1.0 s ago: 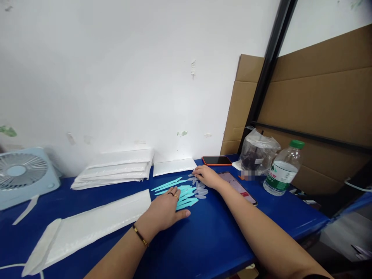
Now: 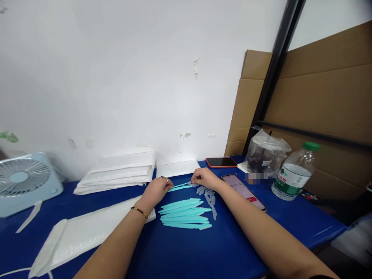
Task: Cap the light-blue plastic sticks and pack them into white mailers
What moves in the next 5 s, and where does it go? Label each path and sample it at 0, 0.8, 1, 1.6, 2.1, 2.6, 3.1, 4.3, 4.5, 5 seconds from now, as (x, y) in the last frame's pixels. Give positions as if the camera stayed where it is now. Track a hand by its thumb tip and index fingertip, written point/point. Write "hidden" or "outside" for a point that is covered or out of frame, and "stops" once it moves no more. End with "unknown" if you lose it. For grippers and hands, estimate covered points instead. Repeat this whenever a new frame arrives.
left hand: (170, 185)/(172, 189) (173, 190)/(173, 191) (176, 192)/(174, 192) (176, 201)/(173, 201) (174, 193)/(173, 195) (176, 190)/(175, 189) (172, 193)/(171, 197) (172, 186)/(171, 194) (172, 187)/(172, 190) (183, 203)/(180, 206)
right hand: (193, 181)/(191, 182) (190, 188)/(189, 188) (198, 183)/(196, 184) (200, 187)/(199, 188) (198, 186)/(195, 187) (195, 186)/(192, 188) (201, 190)/(202, 188) (192, 182)/(191, 185) (199, 181)/(194, 184) (203, 187)/(200, 187)

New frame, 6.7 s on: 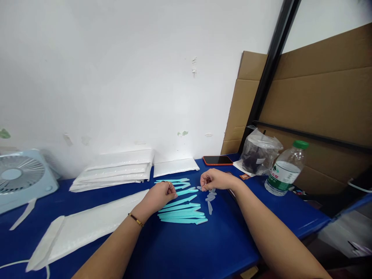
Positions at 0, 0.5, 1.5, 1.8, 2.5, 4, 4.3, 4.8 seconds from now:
clear plastic cap: hidden hidden (210, 208) (210, 208) (210, 208) (210, 208) (205, 205) (198, 193)
left hand: (178, 195)/(174, 196) (176, 193)/(173, 195) (177, 201)/(176, 200) (173, 195)/(172, 198) (171, 194)/(171, 199) (176, 191)/(176, 187) (183, 214)/(179, 211) (180, 201)/(176, 201)
right hand: (204, 191)/(205, 190) (203, 192)/(203, 190) (212, 202)/(208, 196) (208, 194)/(204, 193) (197, 191)/(195, 192) (201, 197)/(196, 193) (210, 209)/(207, 203) (203, 198)/(203, 195)

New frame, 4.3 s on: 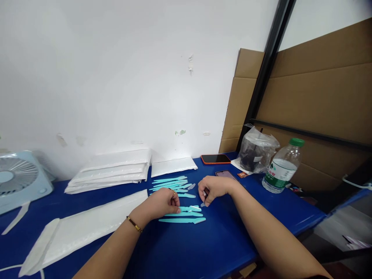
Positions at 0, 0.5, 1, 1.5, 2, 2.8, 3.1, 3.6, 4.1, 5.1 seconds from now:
light-blue plastic stick: (181, 214) (181, 214) (181, 214) (181, 214) (181, 214) (181, 214) (183, 207) (180, 180) (180, 179) hidden
light-blue plastic stick: hidden (179, 205) (179, 205) (182, 197) (176, 183) (178, 187) hidden hidden hidden hidden
clear plastic cap: (203, 204) (196, 192) (190, 186) hidden hidden hidden hidden hidden hidden hidden
clear plastic cap: hidden hidden hidden (201, 186) (193, 177) (207, 181) (203, 177) (194, 169) (194, 172) hidden
left hand: (181, 213)/(177, 211) (178, 201)/(174, 201) (174, 192)/(175, 190) (176, 200)/(173, 202) (170, 181)/(169, 188) (177, 192)/(176, 190) (181, 208)/(178, 209) (177, 184)/(175, 186) (177, 184)/(174, 186) (185, 227)/(182, 221)
right hand: (208, 208)/(205, 202) (201, 197)/(201, 194) (194, 188)/(193, 186) (206, 188)/(206, 186) (197, 177)/(197, 178) (206, 177)/(206, 176) (207, 182)/(207, 180) (199, 168)/(197, 167) (200, 173)/(197, 170) (199, 181)/(196, 180)

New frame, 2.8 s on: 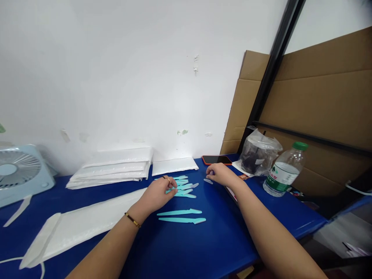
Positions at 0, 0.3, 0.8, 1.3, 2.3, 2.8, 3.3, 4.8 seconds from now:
bunch of light-blue plastic sticks: (181, 186) (181, 186) (181, 186) (181, 186) (181, 186) (181, 186) (181, 186) (196, 236)
light-blue plastic stick: (183, 220) (183, 220) (183, 220) (183, 220) (185, 221) (179, 184) (179, 185) hidden
light-blue plastic stick: (180, 212) (183, 207) (181, 180) (181, 179) hidden hidden hidden hidden
clear plastic cap: (208, 181) (204, 177) (195, 169) (195, 171) hidden hidden hidden hidden
clear plastic cap: (195, 185) (195, 185) (195, 185) (195, 185) (196, 185) (199, 172) (190, 178) hidden
left hand: (178, 191)/(177, 189) (182, 207)/(178, 208) (178, 183)/(176, 185) (178, 183)/(175, 185) (185, 226)/(182, 220) (178, 186)/(176, 194) (176, 185)/(172, 194) unknown
right hand: (207, 177)/(207, 176) (208, 182)/(207, 181) (200, 168)/(198, 167) (201, 173)/(199, 170) (200, 182)/(196, 180) (202, 173)/(202, 173) (195, 180)/(190, 182) (170, 200)/(182, 199)

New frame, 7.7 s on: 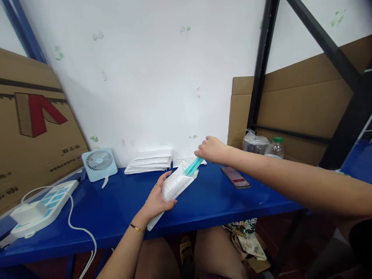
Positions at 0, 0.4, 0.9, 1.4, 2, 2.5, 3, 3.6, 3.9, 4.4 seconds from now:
white padded mailer: (174, 187) (175, 177) (169, 174) (174, 175) (151, 152) stops
white padded mailer: (184, 160) (184, 160) (184, 160) (184, 160) (184, 160) (173, 149) (186, 153) (183, 159) (177, 160) (153, 164)
bunch of light-blue plastic sticks: (194, 166) (178, 163) hidden hidden hidden hidden hidden hidden hidden hidden
bunch of light-blue plastic sticks: hidden hidden hidden hidden hidden hidden hidden (202, 175) (200, 175) (194, 178)
left hand: (174, 199)/(171, 172) (182, 181)/(168, 161) (174, 177)/(168, 163) (177, 173)/(178, 168) (136, 172)/(129, 169) (164, 172)/(158, 161) (187, 176)/(188, 157) (188, 161)/(190, 159) (180, 164)/(181, 158) (160, 165)/(160, 164)
right hand: (203, 153)/(203, 156) (176, 155)/(180, 159) (177, 156)/(173, 154) (169, 162)/(175, 158) (170, 148)/(171, 149) (197, 153)/(194, 152) (208, 143)/(204, 144) (202, 165)/(199, 168) (196, 166)/(198, 170) (206, 165)/(208, 172)

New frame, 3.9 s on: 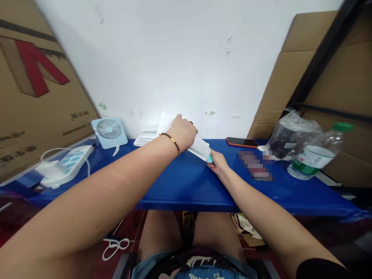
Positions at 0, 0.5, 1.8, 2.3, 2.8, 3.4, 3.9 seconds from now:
white padded mailer: (186, 139) (158, 140) (131, 160) stops
bunch of light-blue plastic sticks: (210, 159) (203, 161) (194, 166) stops
left hand: (188, 145)/(191, 138) (166, 142)/(166, 141) (203, 162)/(201, 155) (191, 157)/(190, 156) (186, 152)/(186, 152) (186, 156)/(185, 156) (193, 161)/(190, 163)
right hand: (207, 148)/(209, 153) (219, 148)/(220, 155) (204, 175)/(204, 155) (206, 155)/(207, 155) (209, 154)/(210, 154) (211, 155)/(213, 155) (206, 161)/(207, 161)

